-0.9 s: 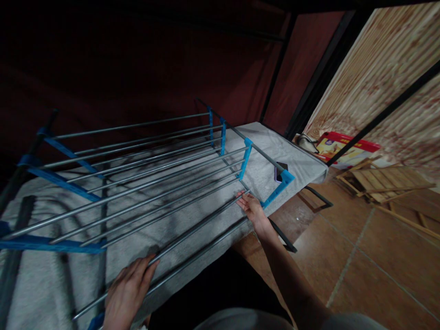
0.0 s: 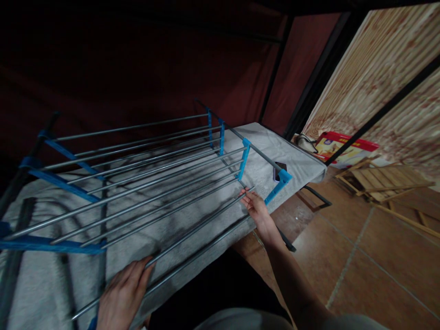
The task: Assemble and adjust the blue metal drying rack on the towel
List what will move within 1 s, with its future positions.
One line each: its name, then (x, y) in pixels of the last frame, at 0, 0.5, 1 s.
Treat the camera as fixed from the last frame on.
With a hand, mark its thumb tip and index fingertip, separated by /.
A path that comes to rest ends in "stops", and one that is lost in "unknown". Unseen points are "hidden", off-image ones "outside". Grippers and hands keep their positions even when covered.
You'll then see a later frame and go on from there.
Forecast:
right hand: (246, 192)/(249, 192) (242, 195)/(247, 200) (238, 202)/(241, 202)

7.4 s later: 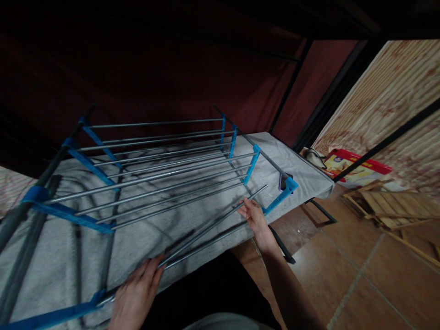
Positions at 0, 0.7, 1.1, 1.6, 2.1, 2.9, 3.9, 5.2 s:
gray metal rod: (196, 238) (195, 232) (196, 232) (199, 231) (199, 235) (198, 238) (201, 245) (207, 230)
left hand: (160, 268)/(163, 258) (157, 262)/(162, 251) (167, 256)/(171, 249) (166, 259)/(168, 253) (161, 265)/(165, 259) (154, 272)/(162, 263) (151, 279)/(162, 267) (211, 233)/(216, 223)
right hand: (245, 198)/(247, 203) (241, 203)/(245, 206) (238, 206)/(241, 209) (236, 213)/(239, 211) (236, 214)/(239, 214) (234, 222)/(236, 219) unknown

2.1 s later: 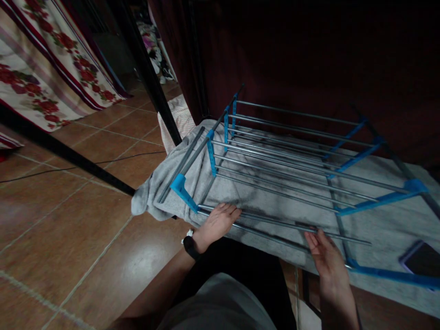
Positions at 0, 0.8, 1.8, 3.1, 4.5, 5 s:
gray metal rod: (271, 221) (271, 223) (271, 231) (289, 225) (288, 231) (286, 231)
left hand: (238, 218)/(239, 216) (232, 219)/(237, 217) (229, 221)/(236, 220) (289, 230)/(297, 226) (279, 231)/(292, 231) (293, 238)/(294, 231)

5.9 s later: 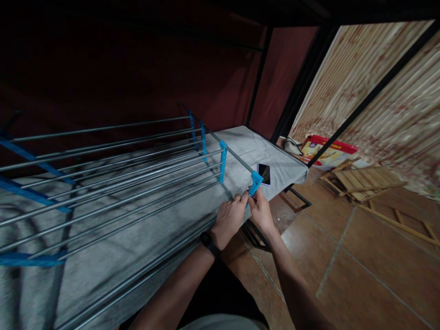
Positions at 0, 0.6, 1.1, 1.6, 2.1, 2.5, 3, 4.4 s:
gray metal rod: (179, 240) (179, 242) (179, 242) (178, 243) (179, 243) (178, 245) (176, 249) (174, 249)
left hand: (241, 205)/(247, 195) (240, 205)/(246, 194) (240, 208)/(245, 202) (240, 209)/(245, 202) (239, 210)/(244, 204) (241, 210)/(244, 204) (236, 213)/(241, 204) (236, 213)/(242, 204)
right hand: (248, 198)/(247, 192) (249, 200)/(247, 192) (249, 200)/(247, 193) (249, 200)/(247, 193) (249, 201)/(246, 193) (248, 207)/(245, 199) (246, 207)/(245, 204) (247, 207)/(245, 204)

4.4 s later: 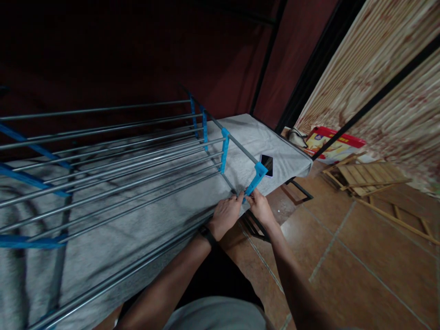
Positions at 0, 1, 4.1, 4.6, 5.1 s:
blue and gray metal drying rack: (144, 171) (143, 172) (132, 192) stops
gray metal rod: (173, 237) (173, 240) (147, 267) stops
left hand: (236, 204)/(243, 195) (240, 202)/(245, 199) outside unknown

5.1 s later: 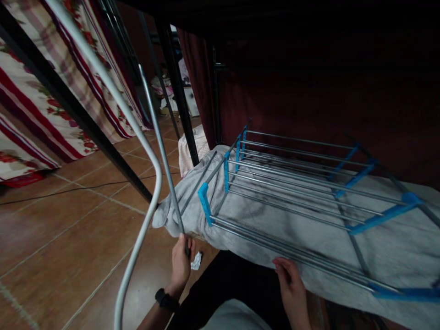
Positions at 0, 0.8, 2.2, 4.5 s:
gray metal rod: hidden (292, 268) (279, 216) (287, 217)
right hand: (278, 266)/(275, 262) (329, 283)/(326, 270) (343, 233)/(348, 237) (334, 233)/(338, 229)

